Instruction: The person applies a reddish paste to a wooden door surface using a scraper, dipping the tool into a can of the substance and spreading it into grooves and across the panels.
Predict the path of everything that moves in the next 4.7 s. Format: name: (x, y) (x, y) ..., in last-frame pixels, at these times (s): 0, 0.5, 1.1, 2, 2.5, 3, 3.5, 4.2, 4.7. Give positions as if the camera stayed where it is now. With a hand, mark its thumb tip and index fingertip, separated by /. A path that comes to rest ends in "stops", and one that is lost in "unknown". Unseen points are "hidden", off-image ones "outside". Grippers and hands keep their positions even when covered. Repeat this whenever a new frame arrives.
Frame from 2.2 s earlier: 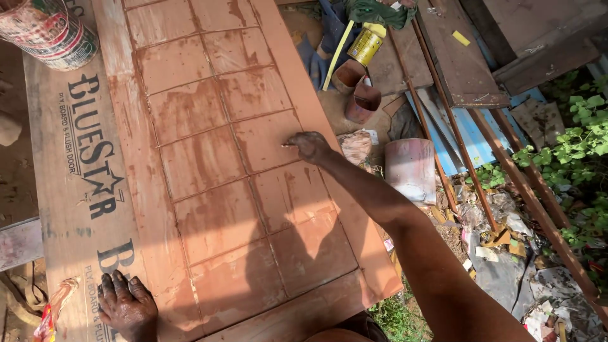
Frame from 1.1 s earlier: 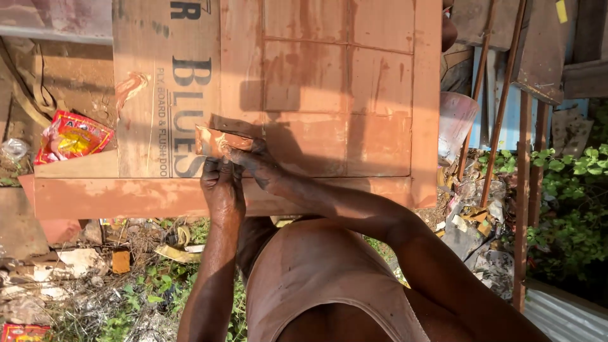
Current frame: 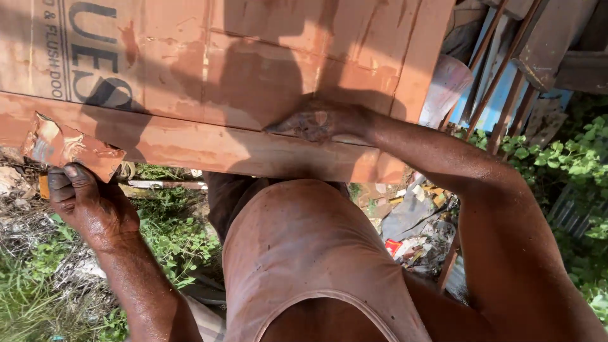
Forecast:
flat metal putty scraper: (72, 149) (138, 124) (166, 64) (174, 65) (184, 66) (194, 126) (159, 69) (157, 39) (172, 43)
left hand: (72, 164)/(70, 157) (137, 137)/(142, 135) (149, 81)/(141, 96) (164, 67)/(168, 65) (172, 71)/(175, 68) (186, 129)/(194, 122) (149, 69)/(160, 68) (146, 40)/(152, 40) (158, 38)/(163, 39)
right hand: (297, 129)/(270, 112) (376, 148)/(355, 128) (410, 143)/(402, 121) (343, 120)/(337, 126) (236, 119)/(278, 126) (257, 176)/(268, 130) (256, 45)/(264, 12) (285, 21)/outside outside

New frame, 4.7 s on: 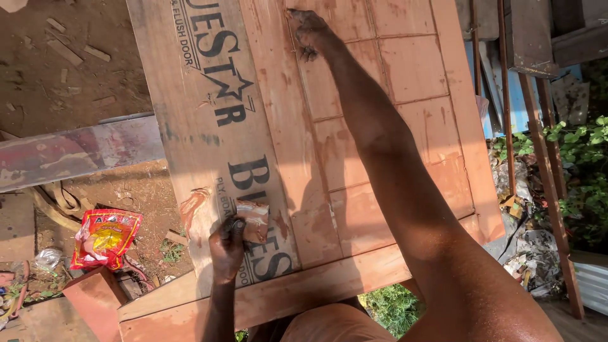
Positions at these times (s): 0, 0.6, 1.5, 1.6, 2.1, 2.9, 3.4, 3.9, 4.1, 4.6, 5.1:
flat metal putty scraper: (251, 220) (247, 220) (235, 238) (238, 240) (333, 269) (232, 234) (223, 231) (218, 225) (217, 229) (224, 226) (233, 233)
left hand: (242, 222)/(244, 218) (238, 222)/(240, 216) (228, 242)/(233, 241) (230, 245)/(235, 244) (323, 265)/(330, 263) (225, 236)/(236, 238) (215, 233)/(224, 235) (211, 228)/(218, 227) (209, 232)/(214, 228) (217, 230)/(225, 234) (227, 238)/(238, 241)
right hand: (304, 39)/(293, 10) (313, 107)/(299, 81) (347, 291)/(328, 263) (349, 297)/(329, 270) (347, 273)/(343, 250) (375, 93)/(363, 74) (390, 122)/(376, 106) (352, 6)/outside outside (375, 72)/(367, 50) (405, 216)/(387, 186)

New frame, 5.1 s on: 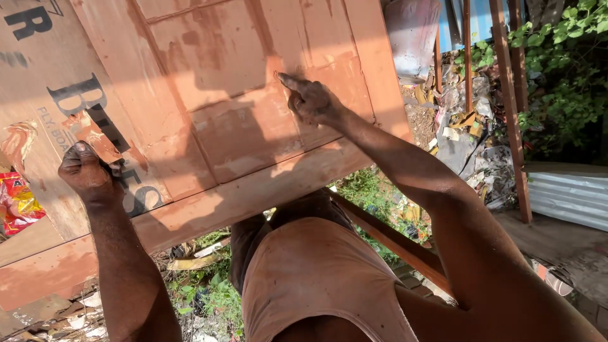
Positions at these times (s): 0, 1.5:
flat metal putty scraper: (93, 137) (198, 216)
left hand: (85, 142)/(104, 147) (192, 211)/(203, 212)
right hand: (303, 102)/(279, 70) (268, 219)/(249, 214)

